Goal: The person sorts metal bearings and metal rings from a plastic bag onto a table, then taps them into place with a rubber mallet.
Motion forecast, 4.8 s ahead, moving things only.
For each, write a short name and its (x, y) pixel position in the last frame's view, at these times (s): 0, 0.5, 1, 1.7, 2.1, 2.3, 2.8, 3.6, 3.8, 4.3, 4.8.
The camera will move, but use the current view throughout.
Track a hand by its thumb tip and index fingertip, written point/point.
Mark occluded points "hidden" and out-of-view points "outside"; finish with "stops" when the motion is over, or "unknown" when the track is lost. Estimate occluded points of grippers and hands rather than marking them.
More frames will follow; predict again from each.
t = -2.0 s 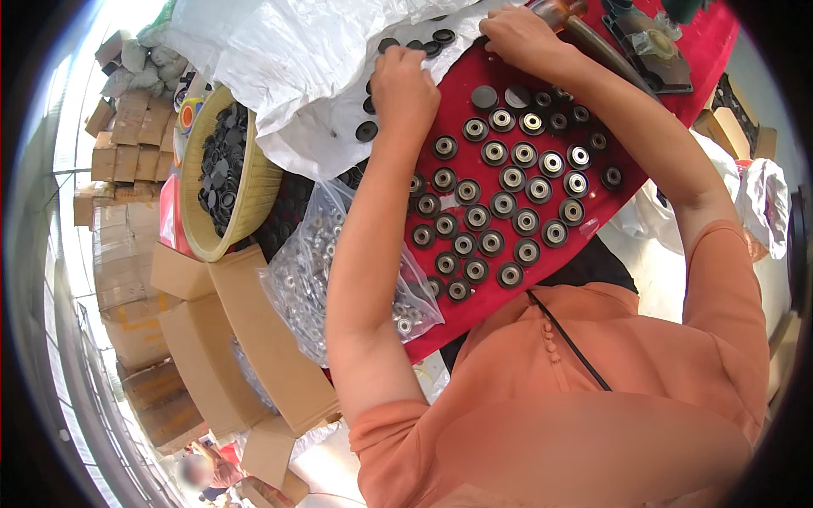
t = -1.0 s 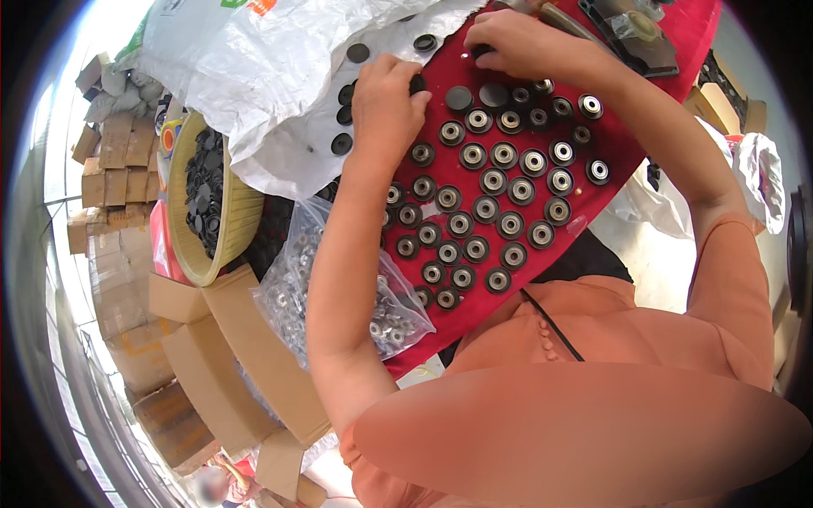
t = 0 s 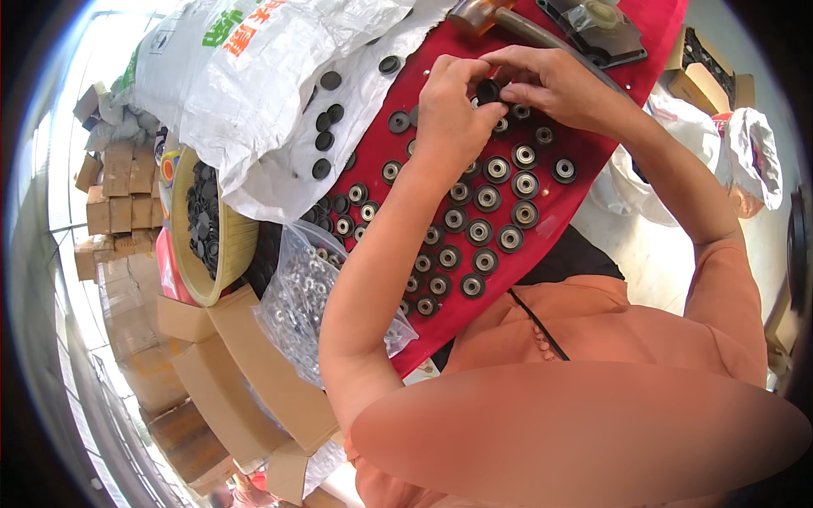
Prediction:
black round plastic cap: (486, 90) (421, 112) (427, 110) (420, 117) stops
black round plastic cap: (465, 83) (478, 96) (487, 92) (499, 86) stops
black round plastic cap: (389, 63) (389, 63) (389, 63) (413, 61) (555, 109) (554, 104) hidden hidden hidden hidden hidden
black round plastic cap: (335, 113) (335, 113) (335, 113) (334, 110) (359, 96) (457, 105) (538, 101) (531, 118) (526, 109) (456, 67) hidden
left hand: (503, 110)/(490, 71) (441, 108)/(417, 72) (419, 107)/(403, 88) (336, 115)/(334, 104) (364, 102)/(357, 87) (459, 112)/(456, 91) (543, 118)/(541, 84) (480, 129)/(480, 105) (475, 129)/(474, 107) (355, 133)/(350, 121) (329, 140)/(317, 131)
right hand: (508, 91)/(484, 66) (496, 96)/(490, 89) (501, 113)/(498, 109) (425, 55)/(421, 54) (550, 96)/(548, 94) (556, 91)/(557, 91) (563, 104)/(553, 88) (539, 108)/(536, 107) (531, 93)/(530, 91) (456, 57)/(462, 50) (418, 103)/(410, 89)

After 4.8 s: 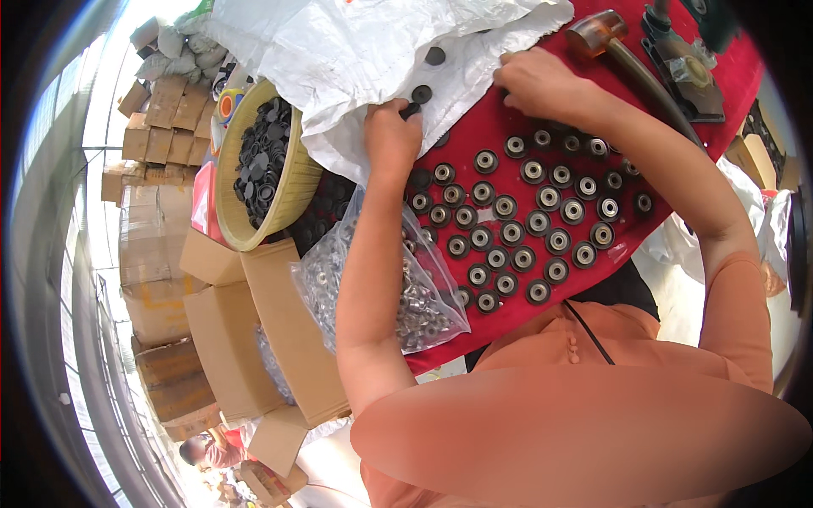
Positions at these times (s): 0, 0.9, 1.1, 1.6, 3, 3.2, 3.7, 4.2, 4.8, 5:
black round plastic cap: (422, 94) (461, 81) (478, 82) (518, 86) stops
black round plastic cap: (409, 110) (430, 115) (436, 124) (449, 145) (513, 121) stops
black round plastic cap: hidden hidden hidden (416, 141) hidden (584, 95) (616, 140) (616, 136) hidden hidden
left hand: (414, 116)/(402, 104) (430, 118)/(418, 105) (423, 109)/(417, 95) (417, 146)/(411, 130) (439, 135)/(438, 126) (434, 154)/(440, 141) (423, 144)/(439, 131) (432, 143)/(438, 132) (451, 145)/(445, 130) (449, 142)/(444, 126)
right hand: (513, 104)/(508, 89) (471, 96)/(459, 82) (482, 106)/(469, 89) (467, 147)/(453, 134) (529, 80)/(525, 75) (595, 91)/(587, 83) (632, 155)/(632, 155) (622, 153)/(613, 141) (620, 149)/(611, 136) (608, 162)/(602, 152)

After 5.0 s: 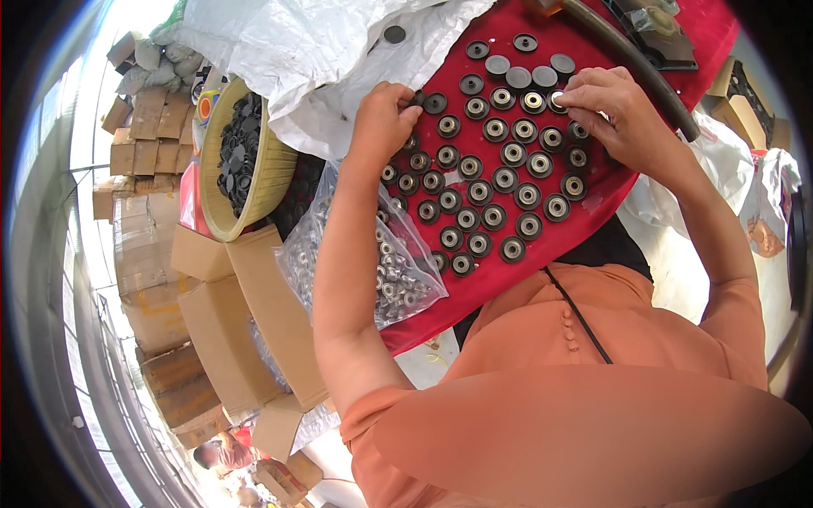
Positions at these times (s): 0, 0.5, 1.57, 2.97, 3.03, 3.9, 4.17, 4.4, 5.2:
black round plastic cap: (417, 99) (440, 83) stops
black round plastic cap: hidden hidden (482, 35) (553, 47) (560, 52) (638, 124) (615, 147) stops
left hand: (417, 112)/(411, 97) (437, 94)/(429, 82) (400, 64)/(397, 57) (542, 62)/(540, 50) (546, 62)/(544, 51) unknown
right hand: (572, 111)/(565, 101) (535, 87)/(525, 77) (485, 23)/(465, 33) (561, 53)/(554, 40) (557, 54)/(548, 46) (644, 137)/(646, 122) (634, 163)/(633, 161) (620, 164)/(617, 157) (627, 158)/(621, 142)

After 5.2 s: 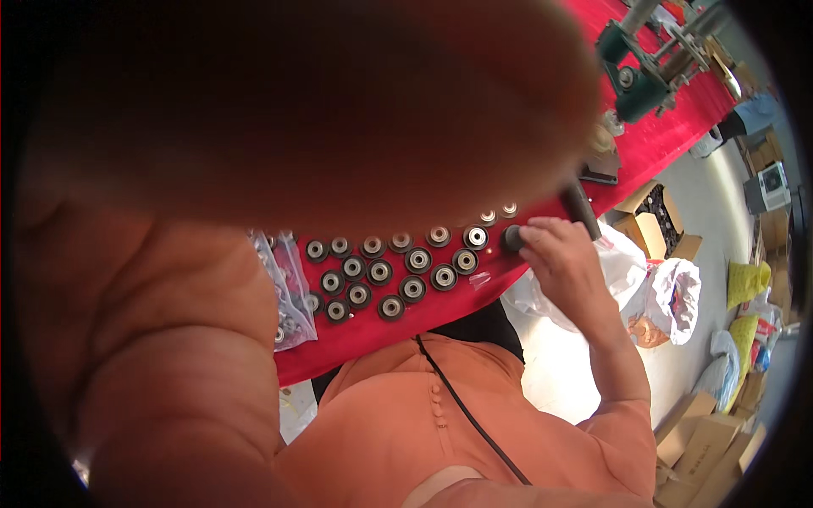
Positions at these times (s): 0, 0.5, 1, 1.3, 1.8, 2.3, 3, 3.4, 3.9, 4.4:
black round plastic cap: (371, 95) (367, 96) (353, 110) (339, 106) (374, 114) (451, 146) (481, 185) (477, 182) (481, 185) hidden
black round plastic cap: (337, 95) (337, 95) (330, 110) (347, 103) (374, 93) stops
black round plastic cap: hidden hidden (297, 180) (297, 180) (297, 180) (346, 165) (355, 151) (391, 159) (439, 172) (484, 187)
left hand: (306, 16)/outside (267, 95)/(268, 42) (315, 127)/(319, 111) (316, 120)/(315, 107) (344, 122)/(348, 103) (349, 178)/(354, 159) (360, 167)/(362, 142) (359, 181)/(361, 155) (360, 183)/(363, 160) (473, 250)/(482, 199)
right hand: (526, 249)/(525, 233) (365, 93)/(360, 81) (355, 119)/(345, 107) (346, 109)/(336, 94) (377, 107)/(365, 105) (462, 144)/(440, 132) (483, 201)/(484, 173) (482, 215)/(484, 180) (498, 207)/(496, 172) (506, 210)/(510, 178)

